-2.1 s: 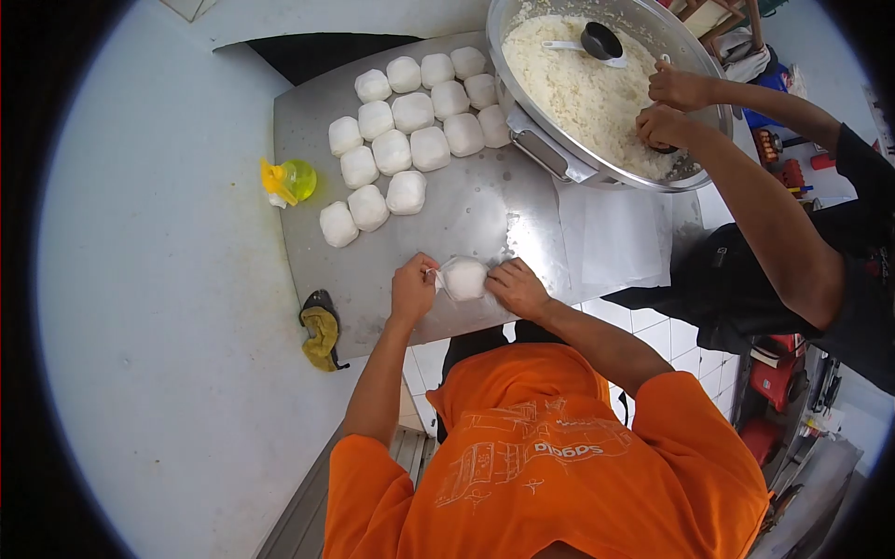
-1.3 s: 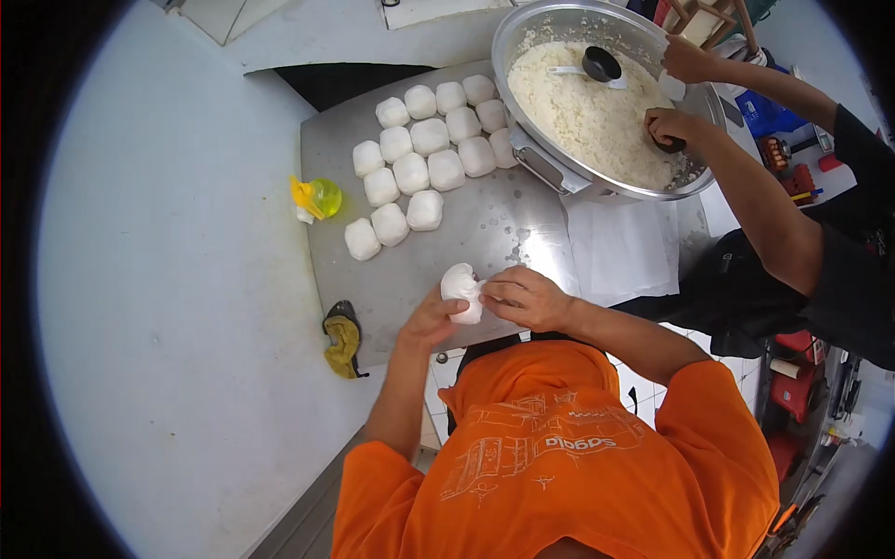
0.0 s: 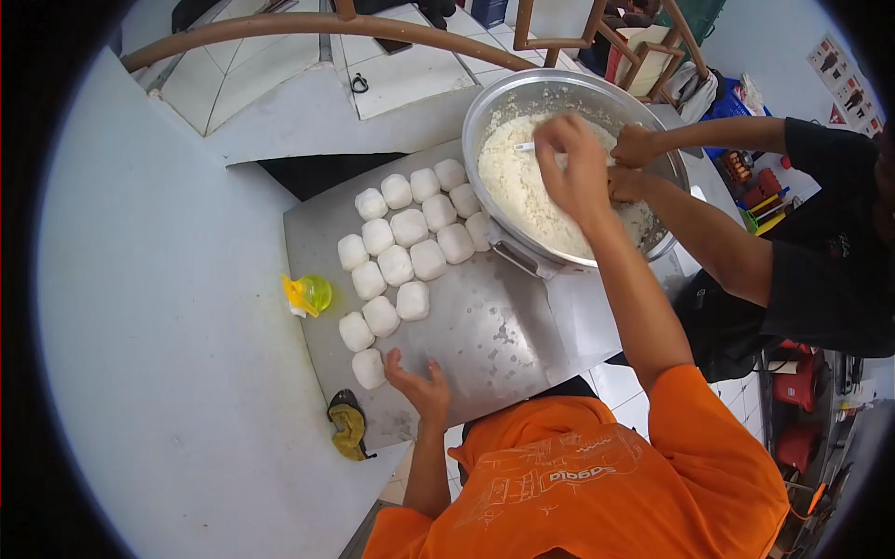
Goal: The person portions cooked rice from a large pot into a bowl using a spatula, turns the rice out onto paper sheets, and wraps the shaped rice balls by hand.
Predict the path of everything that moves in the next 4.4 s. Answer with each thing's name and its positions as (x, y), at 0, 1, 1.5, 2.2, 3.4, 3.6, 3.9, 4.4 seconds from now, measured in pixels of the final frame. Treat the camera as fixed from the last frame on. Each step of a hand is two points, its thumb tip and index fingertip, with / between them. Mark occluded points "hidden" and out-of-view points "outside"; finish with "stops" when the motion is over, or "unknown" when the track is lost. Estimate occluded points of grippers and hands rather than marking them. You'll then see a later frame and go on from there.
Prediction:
small black bowl: hidden (401, 254) (407, 290) (393, 330) (416, 325) (418, 320) (404, 326) (405, 314)
white plastic rice spatula: (527, 147) (536, 142) (534, 146) hidden (552, 187) (546, 197) (544, 139) (544, 150)
left hand: (426, 362)/(395, 352) (454, 230)/(384, 193) (440, 274)/(378, 250) (433, 326)/(366, 309) (463, 316)/(404, 290) (464, 309)/(405, 281) (452, 318)/(397, 290) (454, 301)/(395, 274)
right hand: (541, 151)/(540, 142) (547, 122)/(547, 121) (553, 144)/(548, 137) (549, 156)/(547, 146) (570, 170)/(567, 167) (576, 189)/(575, 187) (559, 144)/(559, 147) (561, 152)/(561, 150)

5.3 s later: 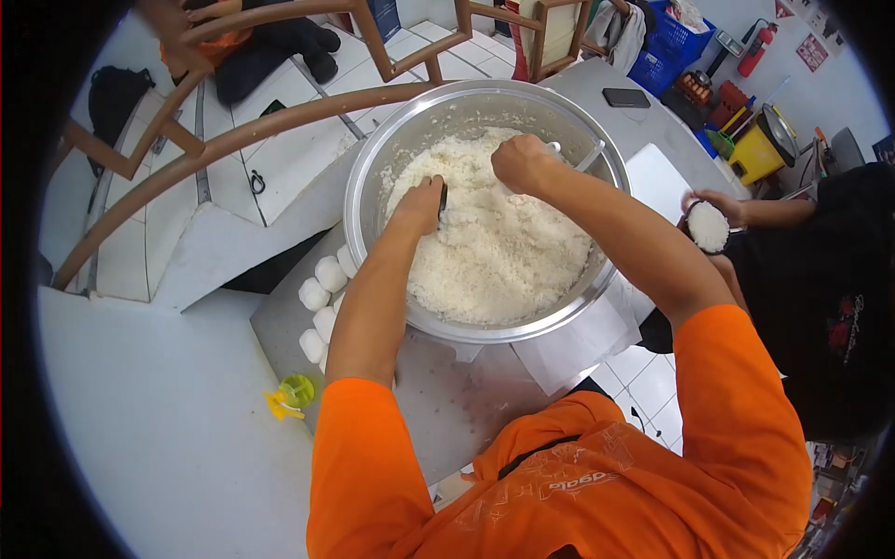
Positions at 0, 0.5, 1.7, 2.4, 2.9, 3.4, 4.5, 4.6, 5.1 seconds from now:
small black bowl: (441, 198) (447, 227) (414, 216) (447, 222) (447, 206) (437, 206) (480, 409) (509, 388) (558, 316)
white plastic rice spatula: (552, 148) hidden (458, 209) (477, 178) (482, 182) (487, 194) (654, 242) (635, 254) (662, 268)
molded rice ball: hidden hidden (417, 197) (468, 213) (469, 189) (454, 192) (483, 407) (511, 384) hidden
left hand: (424, 217)/(435, 187) (443, 245)/(449, 208) (462, 243)/(397, 180) (484, 251)/(419, 179) (495, 231)/(417, 153) (486, 223)/(433, 182) (459, 421)/(479, 385) (496, 403)/(507, 379) (573, 321)/(542, 301)
right hand: (507, 174)/(510, 177) (507, 199)/(509, 201) (504, 237)/(483, 212) (526, 195)/(504, 184) (528, 192)/(504, 180) (525, 207)/(504, 189) (691, 264)/(661, 249) (676, 271)/(648, 256) (689, 296)/(673, 272)

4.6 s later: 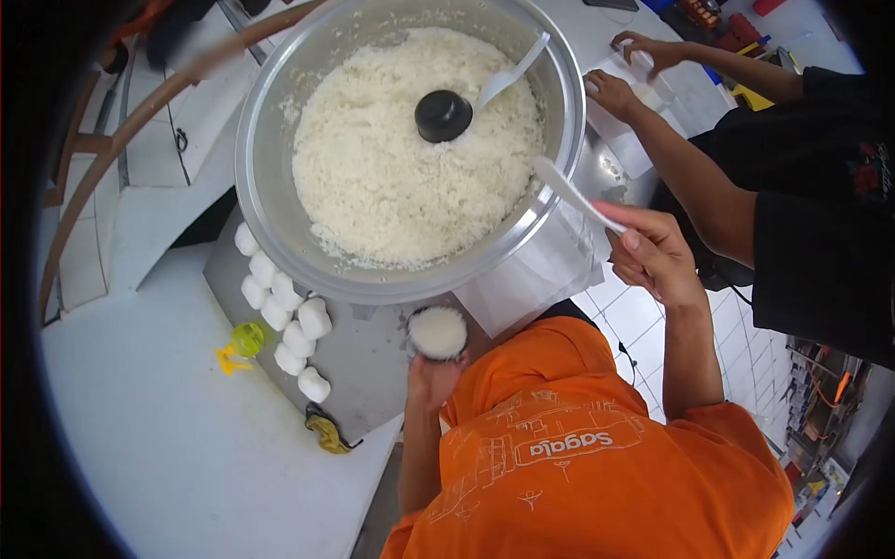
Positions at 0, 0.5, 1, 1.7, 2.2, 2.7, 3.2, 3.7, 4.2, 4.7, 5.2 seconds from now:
small black bowl: (438, 334) (506, 245) (482, 275) (377, 359) (370, 183) (370, 183) (370, 183) (370, 183) (389, 160) (198, 306) (212, 353)
white plastic rice spatula: (573, 193) (620, 215) (553, 306) (578, 269) (569, 265) (560, 246) (557, 224) (466, 342) (553, 238) (325, 179) (305, 152)
white wrapping paper sheet: (526, 275) (526, 275) (526, 275) (526, 275) (526, 275) (480, 288) (412, 328) (380, 350) stops
molded rice ball: (438, 331) hidden hidden (475, 281) (475, 281) (475, 281) (408, 324) (373, 351) stops
left hand: (414, 358)/(434, 326) (516, 256)/(474, 232) (495, 305)/(455, 280) (416, 415)/(333, 385) (413, 329)/(392, 323) (435, 303)/(423, 307) (372, 345)/(368, 348) (345, 383)/(321, 382) (395, 187)/(361, 149) (237, 332)/(168, 265) (236, 369)/(185, 336)
right hand: (636, 227)/(596, 197) (655, 265)/(636, 223) (564, 312)/(564, 289) (574, 287)/(581, 291) (560, 287)/(565, 284) (559, 270)/(559, 258) (570, 243)/(575, 228) (496, 339)/(475, 299) (558, 293)/(596, 232) (343, 170)/(353, 155) (323, 135)/(333, 128)

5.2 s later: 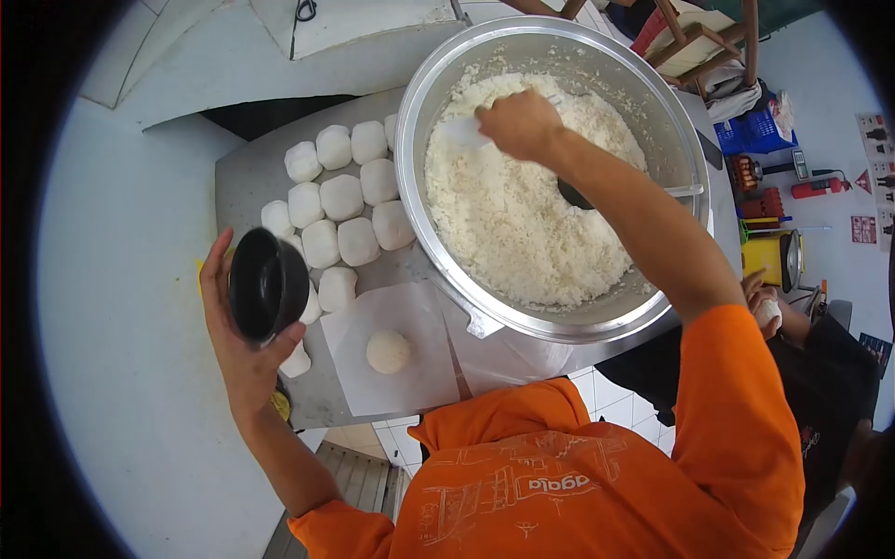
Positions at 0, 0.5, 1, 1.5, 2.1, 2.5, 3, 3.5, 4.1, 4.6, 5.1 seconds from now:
small black bowl: (267, 286) (371, 160) (490, 154) (519, 217) (526, 217) (578, 160) (561, 213) (539, 182) (556, 163) (560, 195) (551, 204)
white plastic rice spatula: (468, 131) (496, 168) (566, 205) (599, 195) (655, 181) (704, 170) (578, 213) (566, 191) (586, 156) (650, 146) (593, 176)
left hand: (301, 327)/(225, 238) (392, 214)/(362, 111) (476, 153)/(498, 136) (494, 234)/(510, 202) (524, 242)/(511, 189) (593, 221)/(573, 108) (569, 247)/(535, 74) (542, 226)/(493, 62) (558, 201)/(532, 64) (550, 241)/(539, 84) (539, 243)/(534, 72)
right hand: (501, 131)/(510, 131) (521, 143)/(525, 141) (596, 224)/(596, 224) (575, 238)/(567, 233) (564, 249)/(563, 243) (710, 226)/(711, 189) (610, 264)/(582, 236) (599, 224)/(574, 198) (592, 202)/(571, 187) (668, 198)/(634, 195) (640, 207)/(610, 214)

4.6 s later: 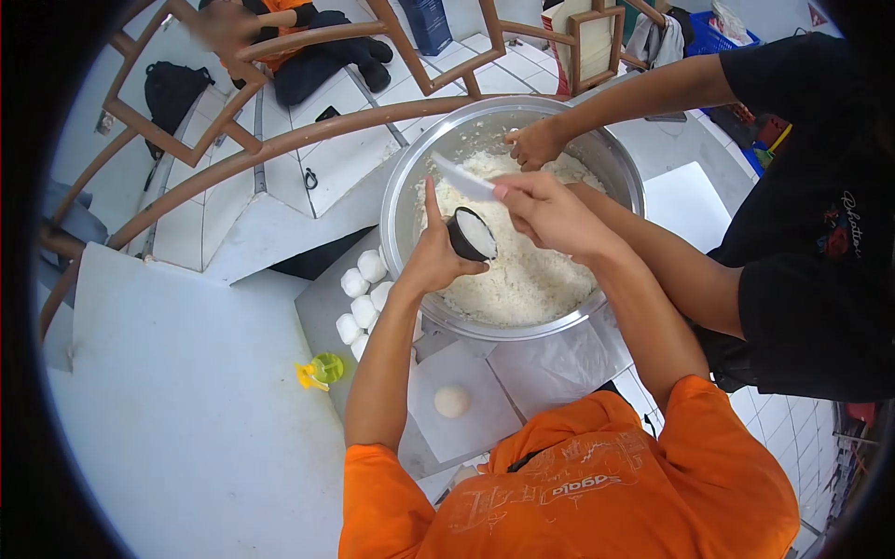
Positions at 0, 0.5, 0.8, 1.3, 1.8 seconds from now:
small black bowl: (470, 235) (460, 243) (455, 231) (448, 218) (464, 222)
white plastic rice spatula: (466, 179) (442, 218) (445, 191) (447, 147) (474, 158)
left hand: (485, 266)/(423, 180) (474, 270)/(408, 179) (468, 257)/(399, 173) (468, 241)/(387, 175) (484, 248)/(407, 178)
right hand: (495, 199)/(486, 210) (477, 216)/(477, 230) (474, 189)/(482, 218) (470, 161)/(466, 194) (493, 168)/(483, 192)

